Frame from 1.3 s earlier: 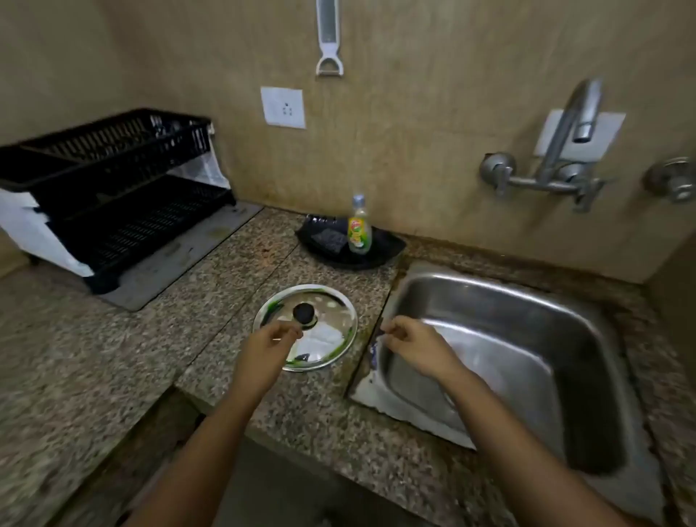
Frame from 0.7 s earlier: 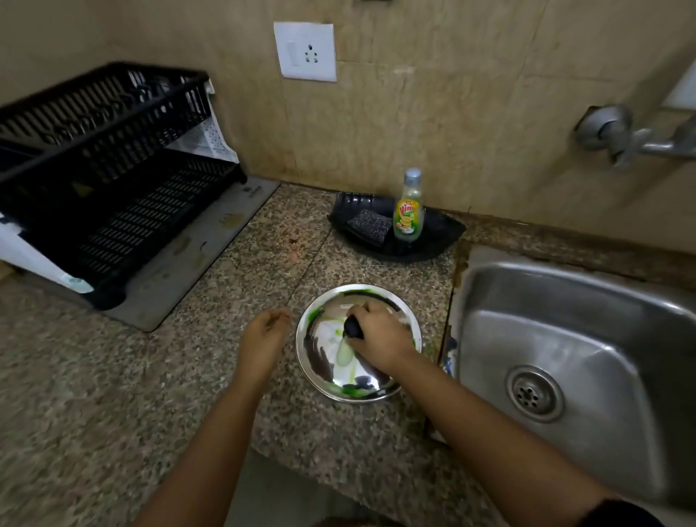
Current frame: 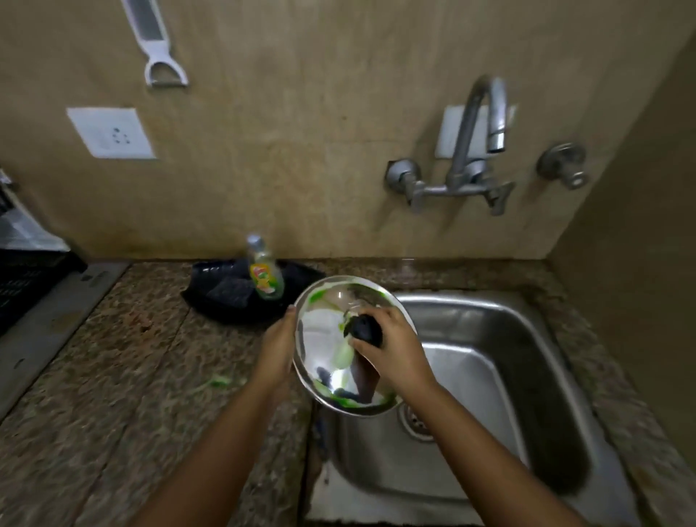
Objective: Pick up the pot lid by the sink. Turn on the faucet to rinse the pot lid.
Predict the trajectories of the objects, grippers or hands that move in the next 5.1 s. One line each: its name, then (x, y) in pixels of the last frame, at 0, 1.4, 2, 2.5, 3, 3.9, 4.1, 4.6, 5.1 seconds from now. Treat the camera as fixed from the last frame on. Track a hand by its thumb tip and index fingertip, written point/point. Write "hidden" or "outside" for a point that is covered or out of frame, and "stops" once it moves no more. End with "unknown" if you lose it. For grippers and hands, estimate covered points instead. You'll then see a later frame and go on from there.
steel pot lid with black knob: (356, 344) (483, 304) (470, 284) (454, 279) (466, 281) (453, 287) (447, 283) (438, 278) (466, 288)
left hand: (295, 303)/(314, 315) (420, 252)/(434, 265) (398, 250)/(411, 262) (396, 248)/(409, 263) (418, 240)/(427, 256) (390, 248)/(405, 266) (379, 255)/(393, 274) (376, 252)/(389, 268) (402, 248)/(415, 264)
right hand: (350, 340)/(358, 311) (437, 274)/(441, 247) (467, 332)/(448, 301) (470, 264)/(469, 245) (472, 219)/(462, 213) (481, 248)/(482, 236) (458, 303)/(465, 272) (481, 320)/(466, 291) (428, 275)/(420, 245)

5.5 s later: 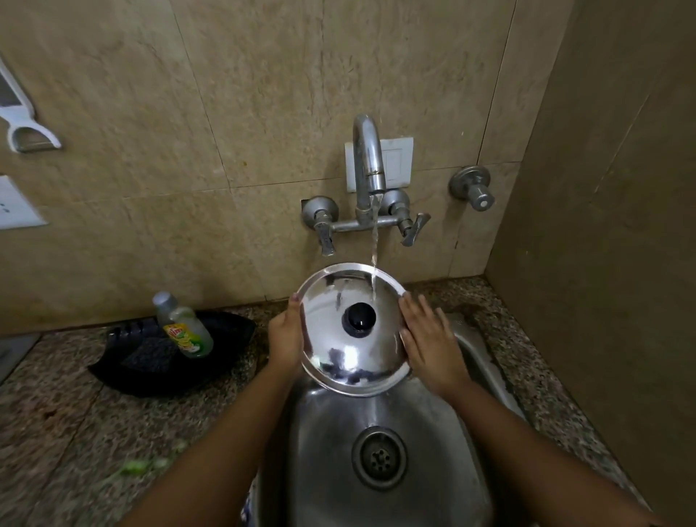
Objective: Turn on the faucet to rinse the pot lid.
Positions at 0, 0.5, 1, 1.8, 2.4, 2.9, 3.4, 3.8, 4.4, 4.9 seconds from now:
steel pot lid with black knob: (355, 328) (384, 346) (343, 344) (369, 336) (360, 333) (357, 334) (373, 353) (373, 346) (379, 349) (380, 360)
left hand: (298, 294)/(314, 313) (334, 296)/(349, 315) (295, 312)/(315, 341) (307, 306)/(328, 321) (302, 301)/(323, 319) (314, 300)/(324, 321) (345, 321)/(343, 313) (343, 311)/(343, 307) (349, 314)/(351, 313) (358, 314)/(360, 309)
right hand: (401, 329)/(401, 298) (350, 343)/(337, 315) (362, 348)/(346, 336) (339, 367)/(328, 329) (372, 343)/(363, 306) (377, 344)/(368, 305) (365, 277)/(356, 279) (361, 269)/(351, 265) (368, 271)/(363, 270) (341, 293)/(341, 294)

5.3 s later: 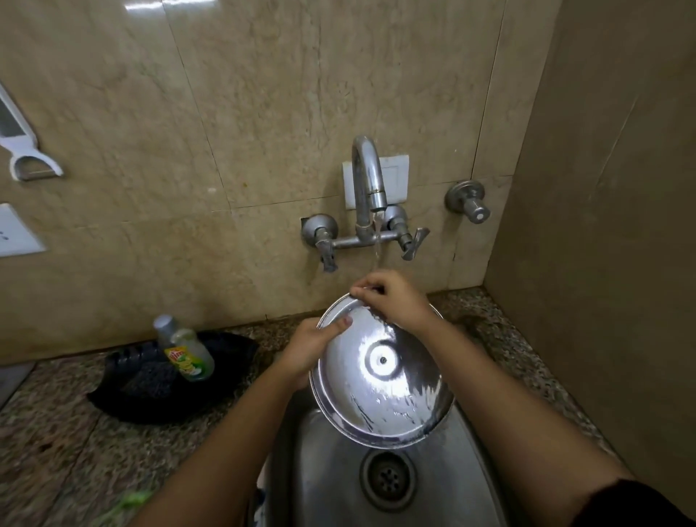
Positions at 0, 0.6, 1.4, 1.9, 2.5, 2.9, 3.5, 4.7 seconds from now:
steel pot lid with black knob: (382, 367) (390, 344) (372, 346) (368, 355) (379, 366) (380, 361) (377, 353) (381, 375)
left hand: (351, 318)/(355, 322) (323, 310)/(346, 322) (308, 317)/(331, 333) (306, 320)/(327, 341) (345, 338)/(344, 331) (350, 323)/(348, 319) (340, 322)/(341, 319) (356, 318)/(351, 331)
right hand: (350, 292)/(351, 295) (336, 352)/(330, 316) (390, 331)/(398, 291) (389, 355)/(387, 313) (376, 286)/(368, 293) (368, 284)/(356, 280) (384, 275)/(386, 289) (347, 310)/(345, 307)

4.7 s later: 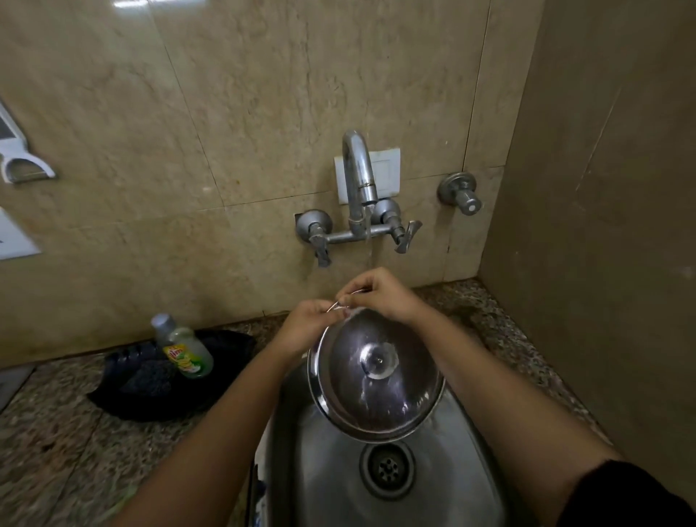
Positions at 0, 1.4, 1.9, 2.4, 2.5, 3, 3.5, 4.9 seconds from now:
steel pot lid with black knob: (377, 366) (380, 354) (365, 358) (376, 348) (377, 356) (365, 353) (377, 340) (389, 339)
left hand: (351, 311)/(347, 324) (315, 315)/(335, 332) (308, 319)/(329, 333) (333, 297)/(341, 309) (342, 296)/(350, 307) (333, 298)/(335, 322) (338, 299)/(344, 310) (329, 301)/(348, 317)
right hand: (342, 303)/(340, 300) (356, 330)/(365, 289) (381, 347)/(374, 343) (359, 281)/(358, 274) (345, 296)/(334, 290) (357, 281)/(351, 282) (371, 267)/(368, 262) (391, 288)/(378, 273)

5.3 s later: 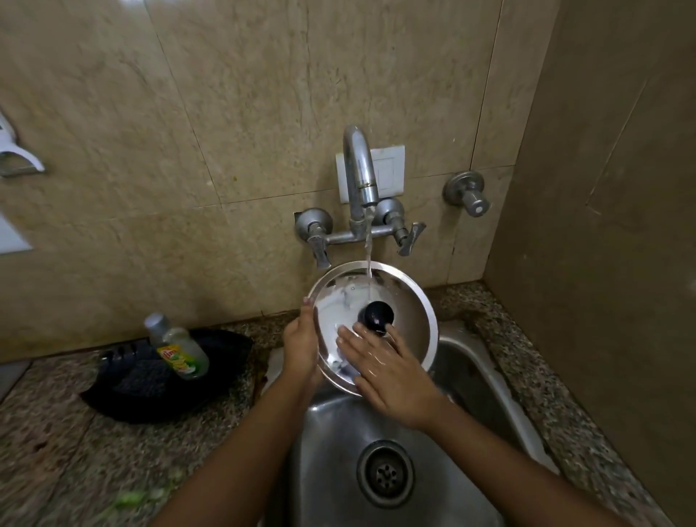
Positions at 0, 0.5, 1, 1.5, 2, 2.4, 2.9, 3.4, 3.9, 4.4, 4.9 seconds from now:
steel pot lid with black knob: (371, 327) (358, 322) (375, 362) (366, 339) (372, 337) (375, 347) (392, 350) (389, 374) (347, 363) (352, 360) (376, 340)
left hand: (311, 298)/(332, 313) (299, 287)/(316, 302) (340, 299)/(344, 324) (320, 303)/(331, 316) (326, 341)/(332, 349) (352, 321)/(370, 336) (333, 319)/(368, 328) (335, 334)/(357, 342) (289, 338)/(313, 339) (299, 346)/(326, 365) (321, 325)/(330, 325)
right hand: (356, 375)/(342, 337) (401, 323)/(390, 303) (343, 298)/(335, 291) (388, 267)/(386, 284) (417, 307)/(408, 299) (356, 379)/(339, 350) (372, 310)/(388, 278) (402, 330)/(412, 295) (400, 371)/(372, 340) (378, 354)/(378, 353) (417, 309)/(408, 316)

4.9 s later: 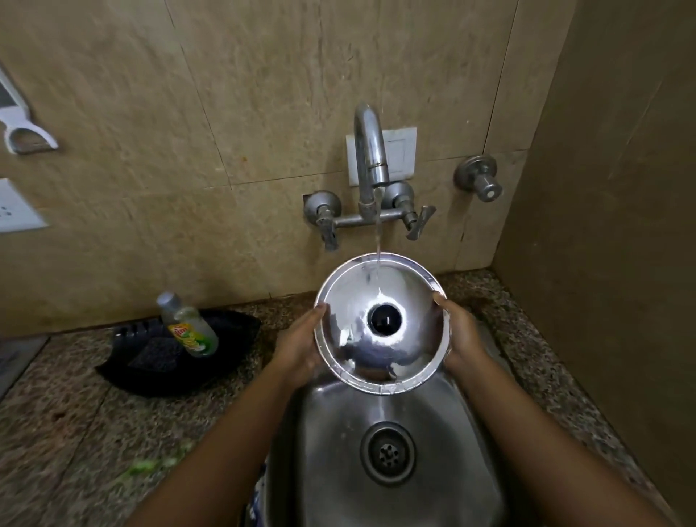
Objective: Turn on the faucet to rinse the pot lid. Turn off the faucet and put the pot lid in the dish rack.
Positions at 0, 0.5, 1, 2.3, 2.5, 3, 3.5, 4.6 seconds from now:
steel pot lid with black knob: (383, 323) (385, 320) (344, 335) (354, 304) (261, 275) outside outside outside
left hand: (329, 307)/(337, 307) (335, 287)/(344, 292) (291, 295)/(301, 303) (271, 336)/(281, 326) (175, 323)/(186, 308) outside outside outside
right hand: (424, 294)/(415, 301) (432, 251)/(427, 247) (408, 230)/(418, 230) (400, 303)/(401, 287) (311, 280)/(314, 260) outside outside outside

